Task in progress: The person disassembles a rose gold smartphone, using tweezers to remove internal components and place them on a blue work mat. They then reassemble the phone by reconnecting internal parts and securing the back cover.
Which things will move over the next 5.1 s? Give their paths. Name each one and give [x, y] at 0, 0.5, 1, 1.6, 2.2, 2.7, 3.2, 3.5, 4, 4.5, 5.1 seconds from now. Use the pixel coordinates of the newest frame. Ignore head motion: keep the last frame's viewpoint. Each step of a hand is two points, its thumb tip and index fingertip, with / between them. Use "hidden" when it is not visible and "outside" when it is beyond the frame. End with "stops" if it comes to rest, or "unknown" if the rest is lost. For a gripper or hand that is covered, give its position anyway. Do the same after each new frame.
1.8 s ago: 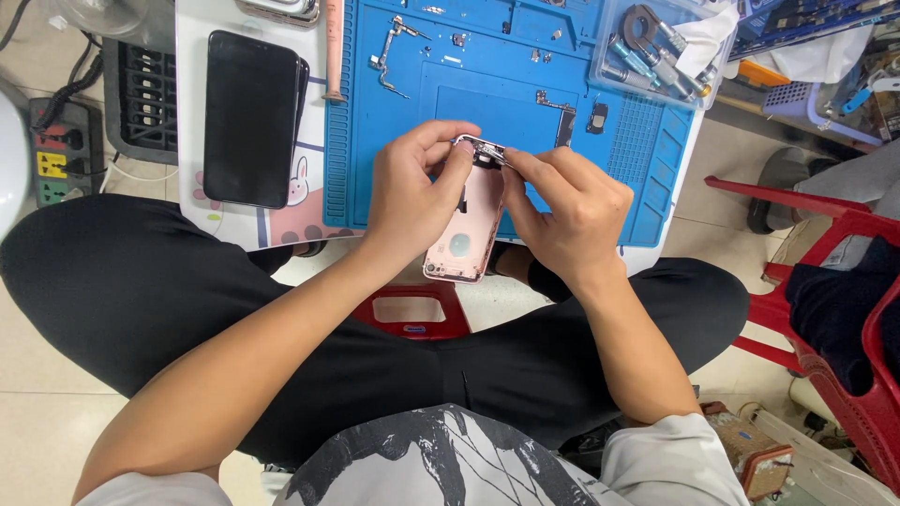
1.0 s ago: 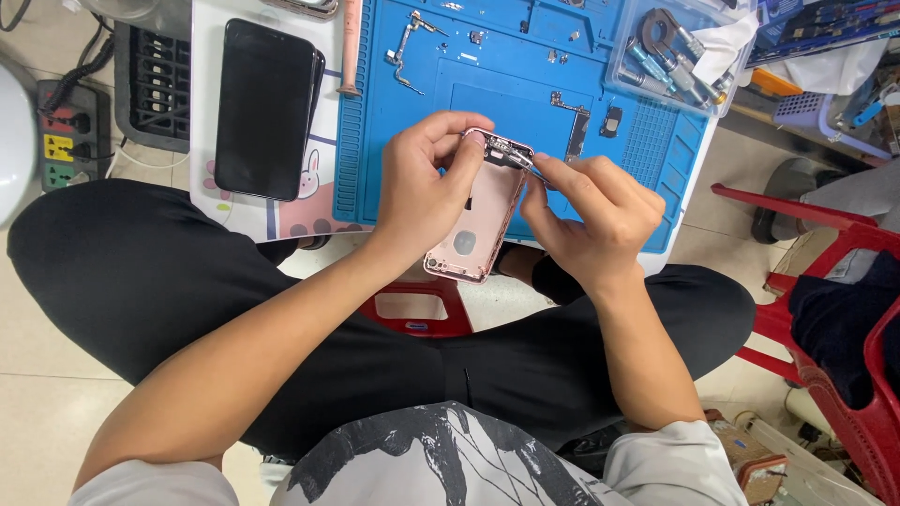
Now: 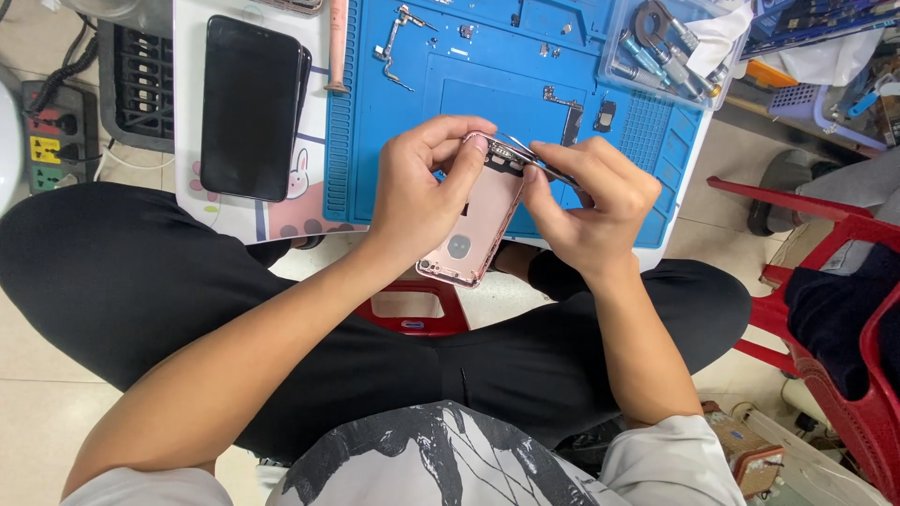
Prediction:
metal tweezers: [548, 167] [546, 168] [545, 170] [533, 171] [533, 167] [533, 171] [529, 171] [527, 168] [524, 169] [526, 169] [538, 176]

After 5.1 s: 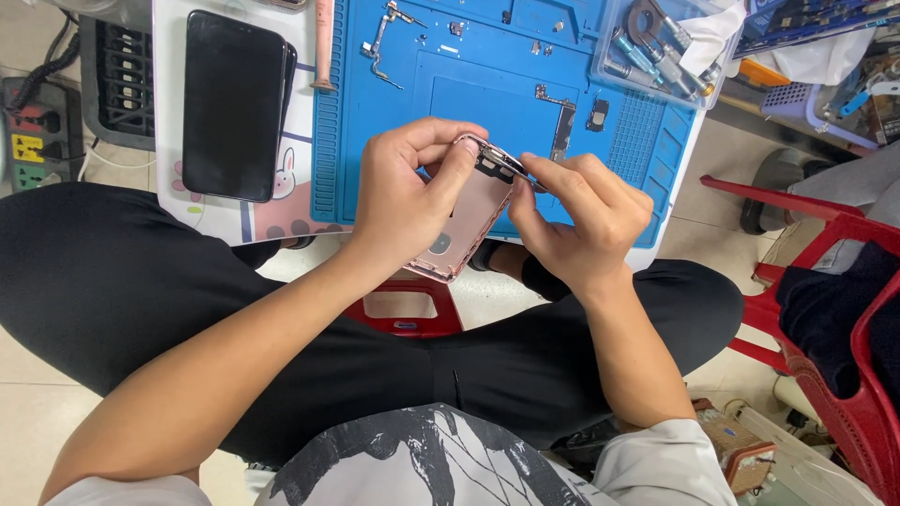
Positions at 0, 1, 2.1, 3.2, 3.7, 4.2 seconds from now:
rose gold phone housing: [461, 211] [468, 209] [479, 239] [534, 144] [547, 113] [502, 89]
metal tweezers: [530, 177] [548, 157] [537, 165] [632, 120] [603, 147] [600, 135]
left hand: [468, 144]/[486, 138] [473, 136]/[490, 130] [491, 166]/[495, 146] [453, 89]/[470, 70] [570, 163]/[553, 121] [505, 88]/[492, 87]
right hand: [527, 169]/[521, 160] [517, 158]/[518, 147] [506, 165]/[498, 176] [601, 123]/[594, 142] [566, 148]/[564, 156] [598, 151]/[629, 108]

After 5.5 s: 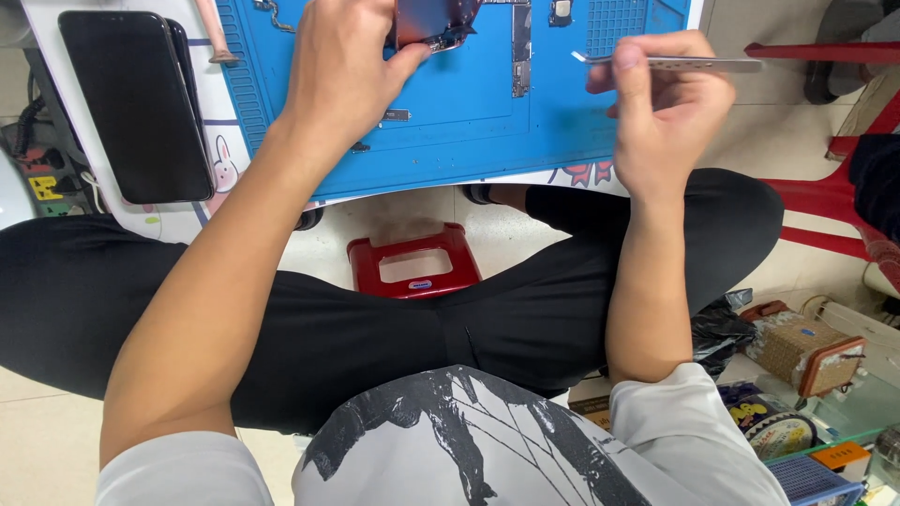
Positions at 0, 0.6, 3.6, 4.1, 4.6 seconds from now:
metal tweezers: [669, 63] [585, 89] [515, 123] [518, 76] [521, 66]
left hand: [429, 45]/[410, 16] [427, 42]/outside [424, 48]/[404, 28] [424, 35]/outside unknown
right hand: [628, 44]/[621, 52] [544, 86]/[548, 99] [471, 131]/[481, 133] [472, 72]/[477, 81] [479, 59]/[483, 69]

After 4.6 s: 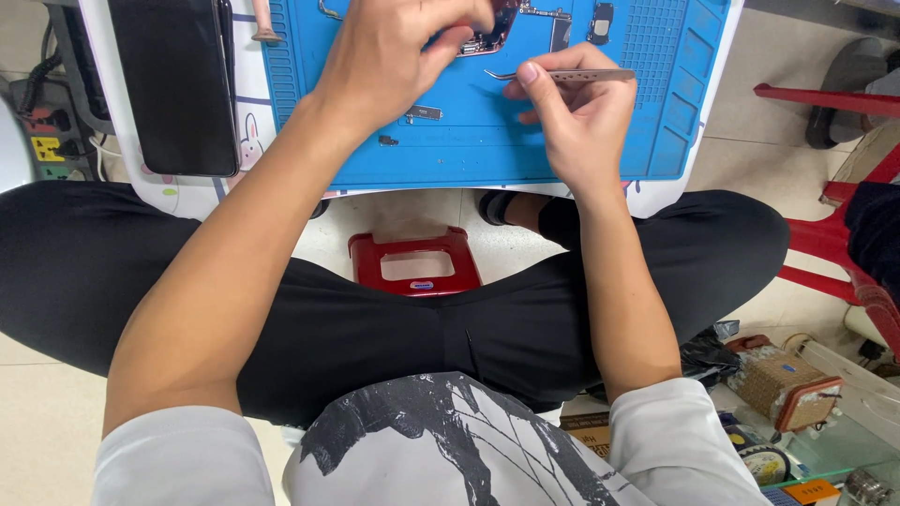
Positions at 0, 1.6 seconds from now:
metal tweezers: [565, 74] [584, 68]
right hand: [525, 63]/[526, 73] [542, 68]/[558, 51]

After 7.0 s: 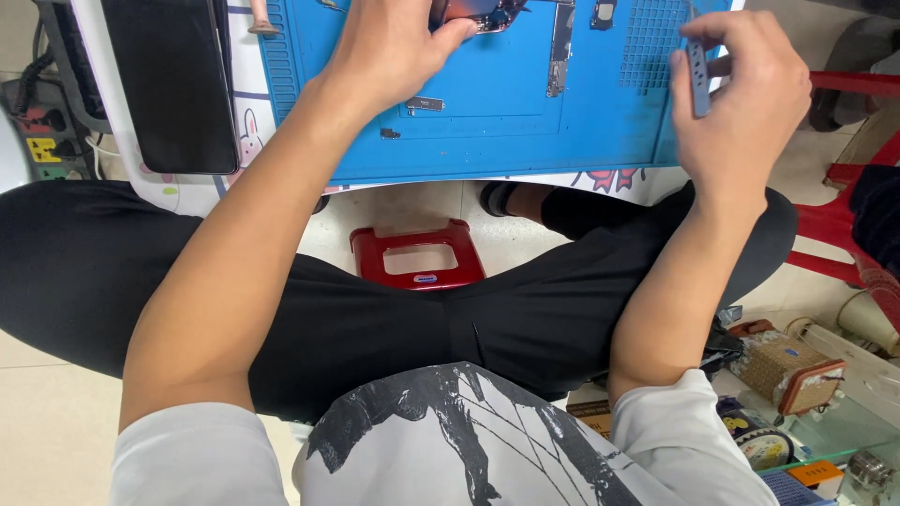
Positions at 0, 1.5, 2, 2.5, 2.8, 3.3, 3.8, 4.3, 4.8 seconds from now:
metal tweezers: [697, 70] [586, 87] [553, 72] [535, 75] [529, 81] [530, 77] stops
left hand: [474, 27]/[462, 5] [477, 42]/[462, 5] [477, 39]/[460, 11] [478, 40]/[460, 15] [480, 39]/[463, 22] [480, 41]/[465, 19] [480, 40]/[467, 27] stops
right hand: [681, 47]/[686, 38] [561, 84]/[579, 78] [523, 68]/[527, 68] [515, 68]/[516, 66] [513, 72]/[510, 72] [513, 70]/[513, 68] stops

